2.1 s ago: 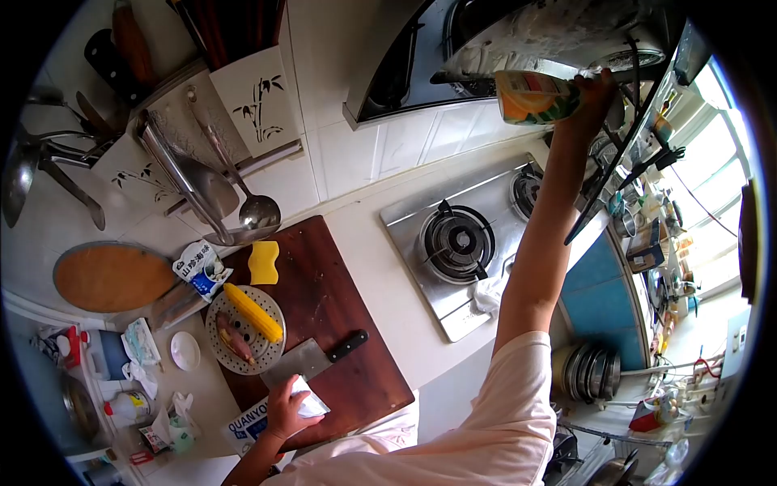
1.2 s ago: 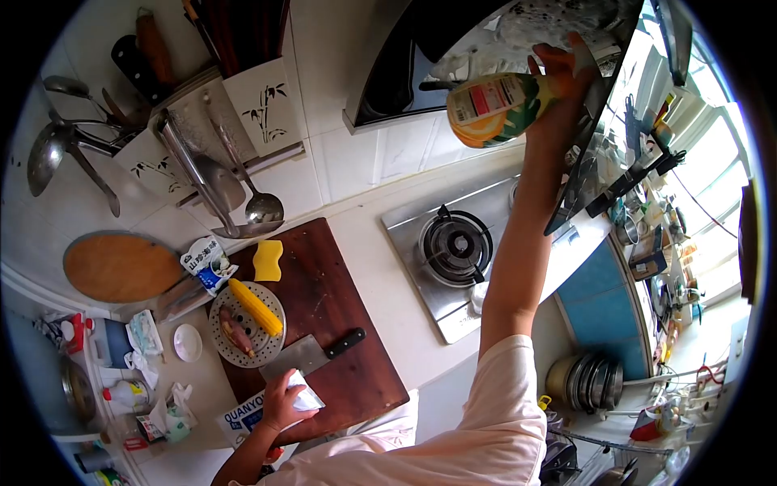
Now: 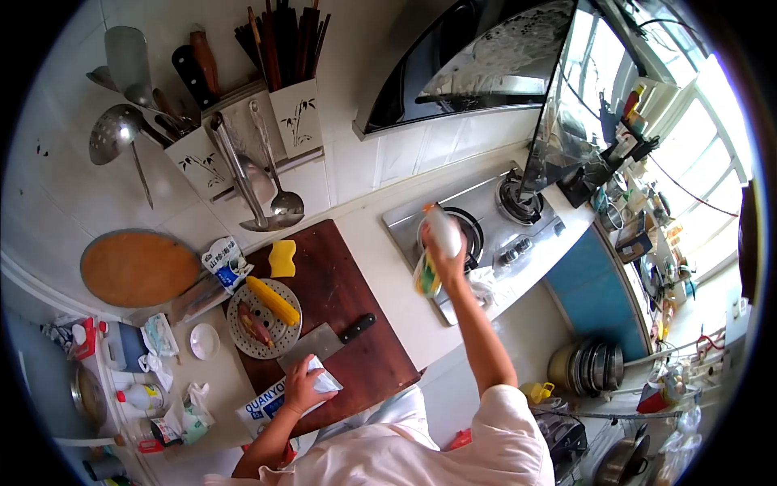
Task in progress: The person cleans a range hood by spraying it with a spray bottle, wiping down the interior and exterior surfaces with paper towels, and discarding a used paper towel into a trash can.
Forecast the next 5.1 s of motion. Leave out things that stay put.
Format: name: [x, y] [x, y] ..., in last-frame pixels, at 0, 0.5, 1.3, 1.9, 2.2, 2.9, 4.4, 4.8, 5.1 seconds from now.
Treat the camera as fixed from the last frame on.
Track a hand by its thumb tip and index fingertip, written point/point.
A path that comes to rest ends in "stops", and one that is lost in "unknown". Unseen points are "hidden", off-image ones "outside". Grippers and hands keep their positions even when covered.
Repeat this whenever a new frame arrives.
spray bottle with yellow-green label: [435, 253] [409, 319] [415, 315] stops
white paper towel: [482, 286] [482, 286] [482, 286] [482, 286] [480, 281] [545, 240] [541, 71] [556, 53] [601, 37]
left hand: [334, 391]/[323, 372] [334, 393]/[323, 373] [334, 392]/[325, 373] [418, 361]/[415, 347] [453, 371]/[451, 362] [511, 309]/[508, 301] [519, 191]/[508, 184] stops
right hand: [423, 232]/[430, 224] [396, 308]/[409, 297] [403, 311]/[415, 297] [483, 310]/[490, 296] [482, 296]/[484, 283] [559, 241]/[558, 236] [558, 147]/[568, 104] [565, 128]/[582, 85] [591, 67]/[607, 42]

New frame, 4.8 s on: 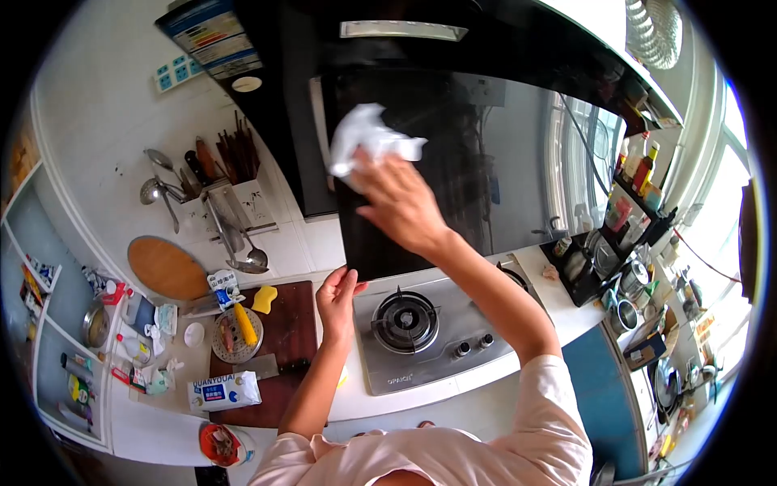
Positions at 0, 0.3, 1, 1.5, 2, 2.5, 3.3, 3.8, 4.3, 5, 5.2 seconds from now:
white paper towel: [369, 141] [441, 95] [509, 102] [517, 122] [483, 146] [472, 186] [335, 98] [331, 189] [362, 282] [441, 269] [462, 265]
left hand: [352, 273]/[351, 265] [353, 274]/[352, 267] [350, 273]/[349, 268] [339, 277]/[327, 261] [480, 213]/[489, 188] [484, 228]/[500, 195] [339, 127]/[333, 101] [321, 200]/[336, 194] [336, 284]/[354, 269] [423, 257]/[433, 240] [437, 264]/[448, 254]
right hand: [367, 213]/[358, 168] [405, 140]/[409, 103] [467, 139]/[483, 112] [510, 153]/[508, 139] [509, 172]/[509, 156] [521, 212]/[527, 187] [519, 319]/[522, 304] [496, 341]/[498, 327] [494, 351]/[496, 337] [523, 344]/[520, 332] [540, 340]/[536, 329]

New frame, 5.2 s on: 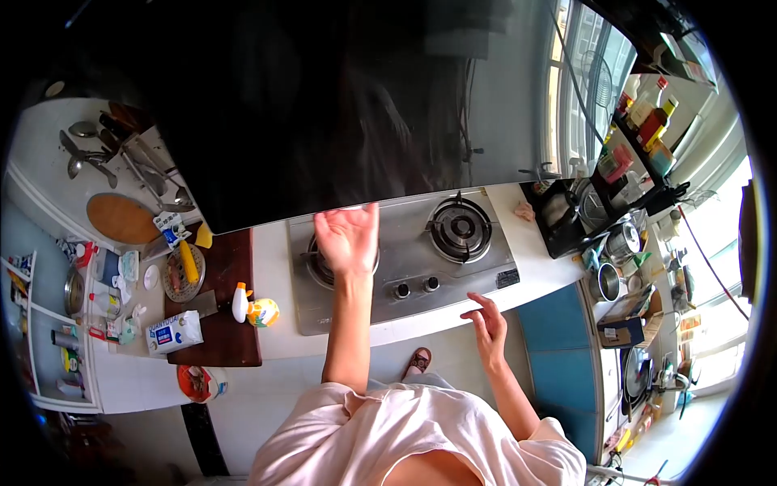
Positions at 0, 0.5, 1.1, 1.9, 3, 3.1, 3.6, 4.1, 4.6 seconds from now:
white paper towel: [352, 208] [429, 198] [431, 230] [433, 268] [489, 198] [492, 198] [602, 174] [559, 149] [532, 122]
left hand: [317, 206]/[325, 194] [393, 198]/[412, 184] [335, 174]/[357, 145] [409, 265]/[408, 254] [375, 210]/[390, 196] [399, 215]/[410, 204] [390, 196]/[371, 176] [202, 182]/[182, 175] [204, 180]/[179, 175]
right hand: [474, 313]/[473, 296] [513, 309]/[508, 299] [512, 304]/[505, 293] [462, 265]/[447, 244] [507, 189]/[498, 182] [502, 192]/[493, 185] [593, 186]/[603, 175] [541, 166]/[545, 156] [515, 145]/[523, 131]

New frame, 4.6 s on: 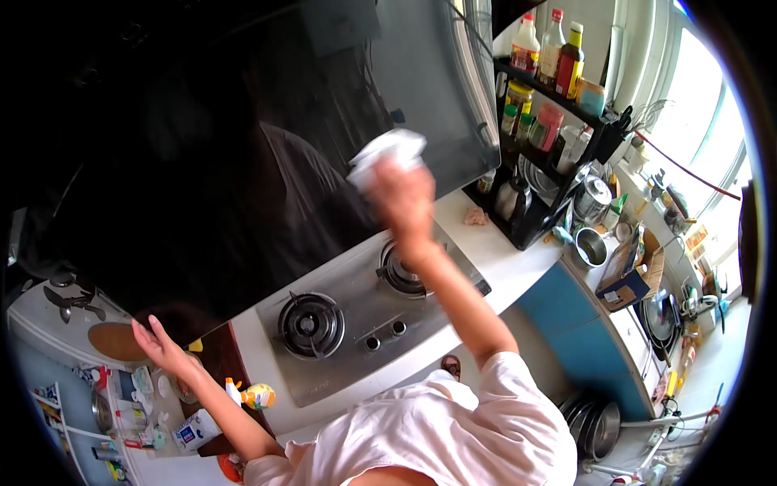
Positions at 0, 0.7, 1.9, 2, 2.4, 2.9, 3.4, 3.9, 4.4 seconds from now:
white paper towel: [387, 157] [474, 56] [189, 139] [326, 31] [296, 221] [350, 206] [491, 169] [502, 67] [451, 18]
right hand: [381, 189]/[377, 173] [420, 87]/[457, 52] [218, 217]/[177, 177] [299, 101]/[290, 47] [315, 283]/[287, 251] [338, 267]/[335, 225] [452, 199]/[483, 167] [454, 88]/[490, 55] [384, 46]/outside

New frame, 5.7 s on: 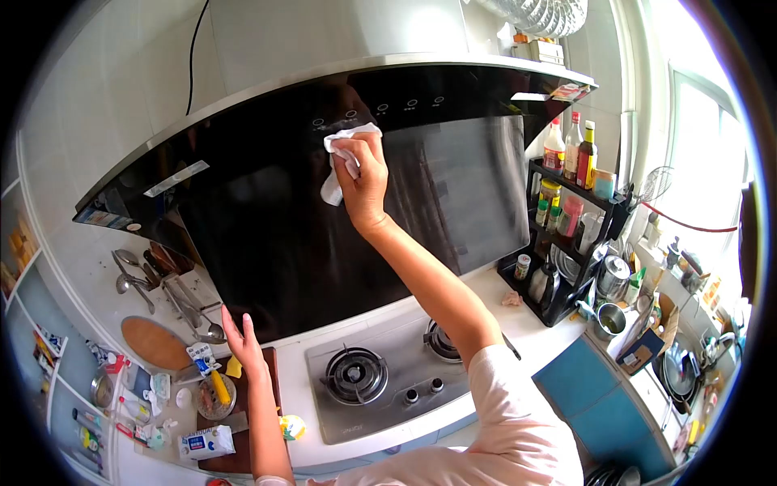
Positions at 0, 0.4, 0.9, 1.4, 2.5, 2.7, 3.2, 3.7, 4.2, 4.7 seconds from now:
white paper towel: [346, 152] [393, 136] [212, 190] [195, 223] [357, 237] [353, 195] [355, 267] [236, 334] [270, 286] [260, 225]
left hand: [244, 316]/[224, 305] [234, 354]/[214, 339] [209, 372]/[194, 351] [177, 375]/[170, 358] [248, 357]/[242, 336] [250, 356]/[244, 336] [242, 384]/[236, 362] [207, 397]/[208, 383] [201, 387]/[202, 374] [211, 382]/[213, 371]
right hand: [343, 159]/[344, 145] [390, 132]/[395, 124] [211, 190]/[199, 181] [201, 230]/[185, 222] [348, 272]/[345, 247] [342, 223]/[343, 199] [354, 283]/[348, 266] [238, 350]/[229, 338] [270, 288]/[276, 279] [260, 229]/[259, 223]

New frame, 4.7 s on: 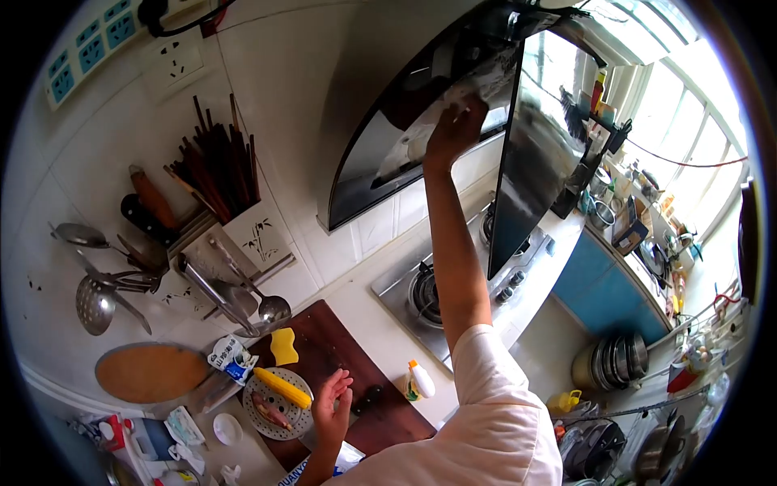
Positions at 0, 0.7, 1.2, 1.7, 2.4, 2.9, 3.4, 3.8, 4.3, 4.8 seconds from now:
white paper towel: [461, 100] [456, 100] [472, 66] [467, 71] [458, 79] [448, 89] [456, 54] [455, 90] [420, 120] [415, 135]
left hand: [350, 391]/[341, 372] [350, 396]/[343, 379] [360, 398]/[355, 384] [362, 405]/[356, 388] [373, 408]/[369, 393] [372, 407]/[368, 392] [374, 407]/[369, 391] [383, 410]/[376, 393] [379, 410]/[373, 393] [373, 409]/[367, 393]
right hand: [452, 105]/[462, 95] [453, 104]/[461, 100] [466, 57]/[482, 45] [471, 78]/[484, 68] [458, 66]/[479, 33] [449, 91]/[459, 78] [482, 53]/[494, 29] [448, 86]/[452, 84] [394, 144]/[395, 127] [383, 154]/[391, 141]

